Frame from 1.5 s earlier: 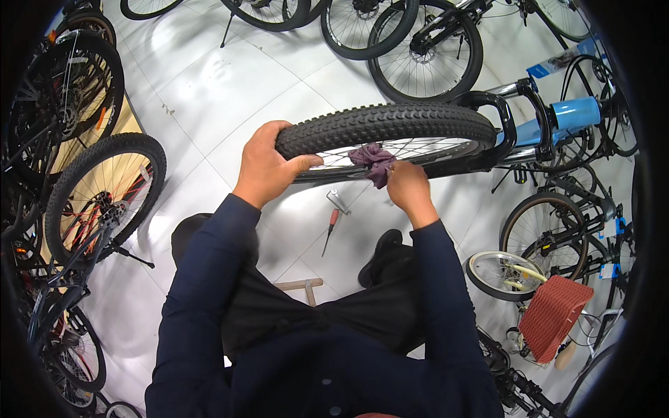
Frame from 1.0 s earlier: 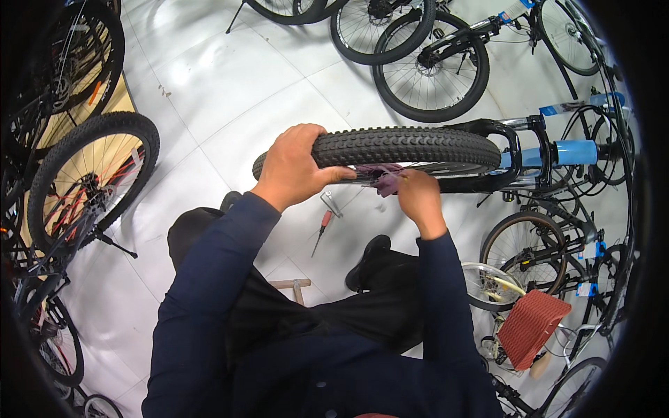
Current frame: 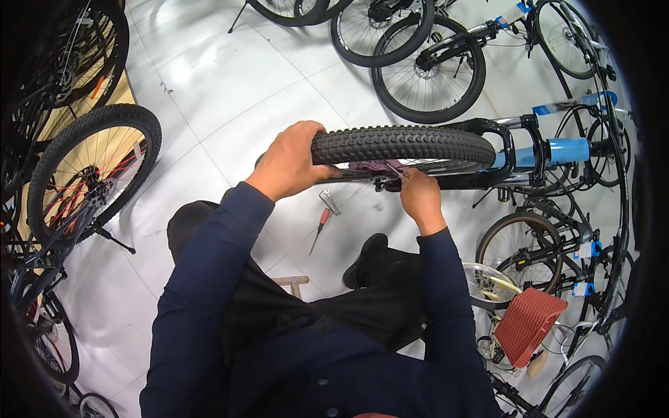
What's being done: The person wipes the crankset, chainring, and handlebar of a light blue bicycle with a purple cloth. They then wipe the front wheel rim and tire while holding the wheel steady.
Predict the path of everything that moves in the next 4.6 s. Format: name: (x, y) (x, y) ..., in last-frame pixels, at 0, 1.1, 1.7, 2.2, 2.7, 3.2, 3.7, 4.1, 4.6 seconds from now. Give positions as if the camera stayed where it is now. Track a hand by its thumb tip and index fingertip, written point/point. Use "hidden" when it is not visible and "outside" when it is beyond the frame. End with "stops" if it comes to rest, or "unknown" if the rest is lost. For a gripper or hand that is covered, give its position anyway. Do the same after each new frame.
yellow T-handle hex key: (395, 170) hidden (400, 199) (399, 187) (400, 189) (401, 191) (402, 193) (406, 203) (390, 131)
front wheel of light blue bicycle: (376, 154) (384, 151) (392, 147) (396, 161) (398, 160) (379, 154) (391, 159) (395, 166) (389, 158)
left hand: (328, 172)/(319, 135) (292, 170)/(290, 147) (428, 147)/(434, 116) (307, 174)/(305, 150) (396, 161)/(397, 123) (383, 164)/(376, 120) (385, 170)/(391, 138) (386, 201)/(380, 186) (376, 152)/(359, 149)
right hand: (405, 177)/(404, 178) (402, 174)/(403, 173) (402, 199)/(402, 197) (405, 191)/(405, 191) (394, 187)/(394, 188) (387, 180)/(387, 181) (405, 195)/(406, 196) (403, 204)/(392, 196) (377, 181)/(372, 175)

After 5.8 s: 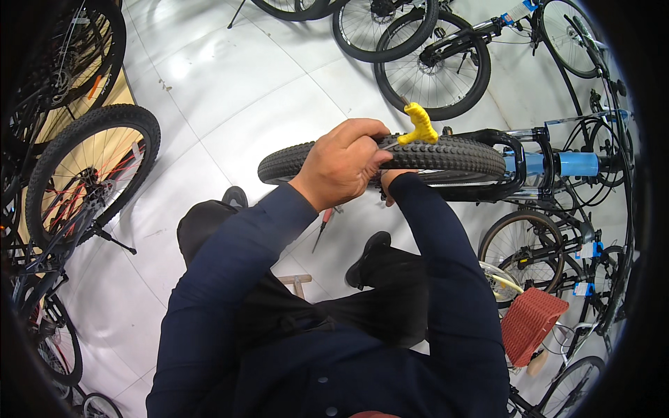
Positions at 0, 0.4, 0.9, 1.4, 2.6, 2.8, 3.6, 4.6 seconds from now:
purple cloth: hidden hidden hidden (392, 169) (401, 183) (385, 181) (378, 185) (374, 185)
yellow T-handle hex key: (411, 132) (409, 122) (408, 122) (400, 115) (399, 117) (402, 116) (405, 119) (408, 123)
left hand: (388, 158)/(371, 153) (389, 150)/(373, 149) (390, 148)/(373, 150) (382, 140)/(366, 147) (382, 144)/(365, 146) (384, 142)/(367, 145) (386, 146)/(370, 148) (388, 148)/(372, 149)
right hand: (388, 190)/(376, 168) (391, 199)/(386, 184) (385, 194)/(370, 182) (410, 203)/(407, 168) (405, 183)/(411, 176) (392, 184)/(396, 163) (387, 190)/(388, 174) (378, 188)/(380, 178)

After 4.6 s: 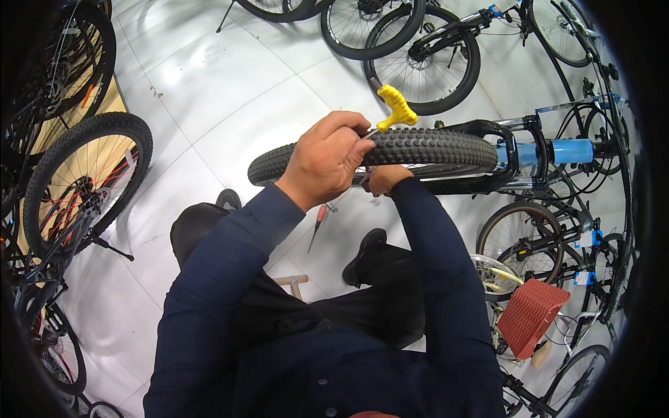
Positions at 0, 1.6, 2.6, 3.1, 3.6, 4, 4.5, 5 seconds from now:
purple cloth: (366, 182) hidden (377, 190) (379, 185) (411, 188) (391, 181) (401, 174) (388, 180)
yellow T-handle hex key: (391, 116) (303, 177) (351, 144) (351, 140) (315, 153) (286, 152) (335, 121) (333, 118)
front wheel of light blue bicycle: (373, 158) (383, 181) (381, 169) (375, 168) (371, 174) (382, 171) (381, 159) (379, 161)
left hand: (371, 142)/(356, 144) (293, 213)/(282, 190) (335, 183)/(332, 151) (335, 182)/(330, 151) (305, 196)/(293, 166) (279, 194)/(270, 173) (306, 159)/(306, 139) (307, 160)/(306, 138)
right hand: (370, 185)/(371, 175) (367, 180)/(366, 165) (382, 202)/(375, 172) (386, 198)/(379, 163) (413, 182)/(412, 173) (388, 192)/(387, 184) (396, 179)/(393, 172) (393, 186)/(392, 173)

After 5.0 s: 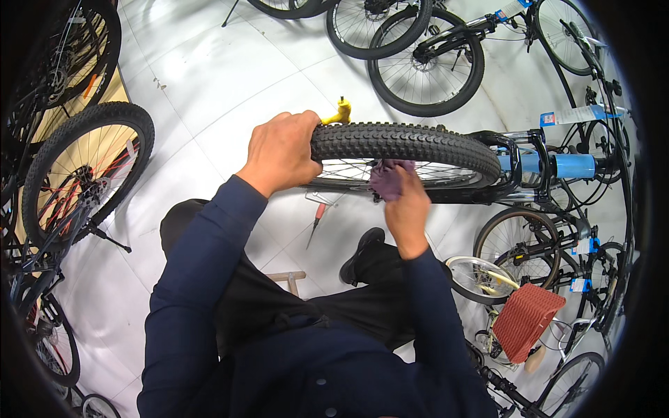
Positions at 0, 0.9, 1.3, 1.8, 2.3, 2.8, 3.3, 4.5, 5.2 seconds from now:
purple cloth: (390, 179) (374, 183) (369, 182) (396, 210) (406, 153) (435, 169) (390, 207) (390, 189) (385, 195)
yellow T-handle hex key: (338, 115) (349, 125) (351, 128) (346, 124) (328, 78) (321, 73) (323, 72) (351, 91) (361, 93)
front wheel of light blue bicycle: (382, 159) (373, 164) (376, 166) (376, 164) (391, 150) (393, 150) (396, 152) (408, 147) (395, 151)
left hand: (311, 155)/(310, 133) (321, 166)/(321, 143) (321, 168)/(319, 148) (318, 164)/(317, 143) (310, 126)/(308, 96) (306, 128)/(301, 97) (310, 125)/(305, 97) (342, 102)/(334, 102) (344, 104)/(335, 105)
right hand: (394, 185)/(394, 172) (378, 188)/(379, 182) (369, 188)/(359, 179) (400, 215)/(398, 202) (397, 161)/(409, 148) (439, 185)/(452, 177) (399, 214)/(401, 210) (407, 185)/(410, 183) (404, 183)/(407, 184)

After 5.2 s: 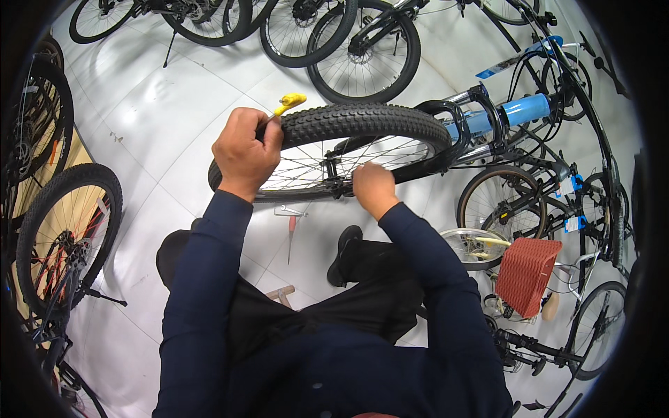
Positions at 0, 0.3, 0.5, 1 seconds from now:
purple cloth: (345, 194) (343, 197) (342, 180) (285, 231)
yellow T-handle hex key: (286, 104) (288, 101) (284, 95) (267, 87)
left hand: (274, 119)/(265, 123) (275, 118)/(265, 122) (274, 115)/(262, 119) (255, 112)/(251, 117)
right hand: (362, 177)/(365, 177) (343, 201)/(343, 195) (344, 181)/(348, 175) (295, 215)/(290, 210)

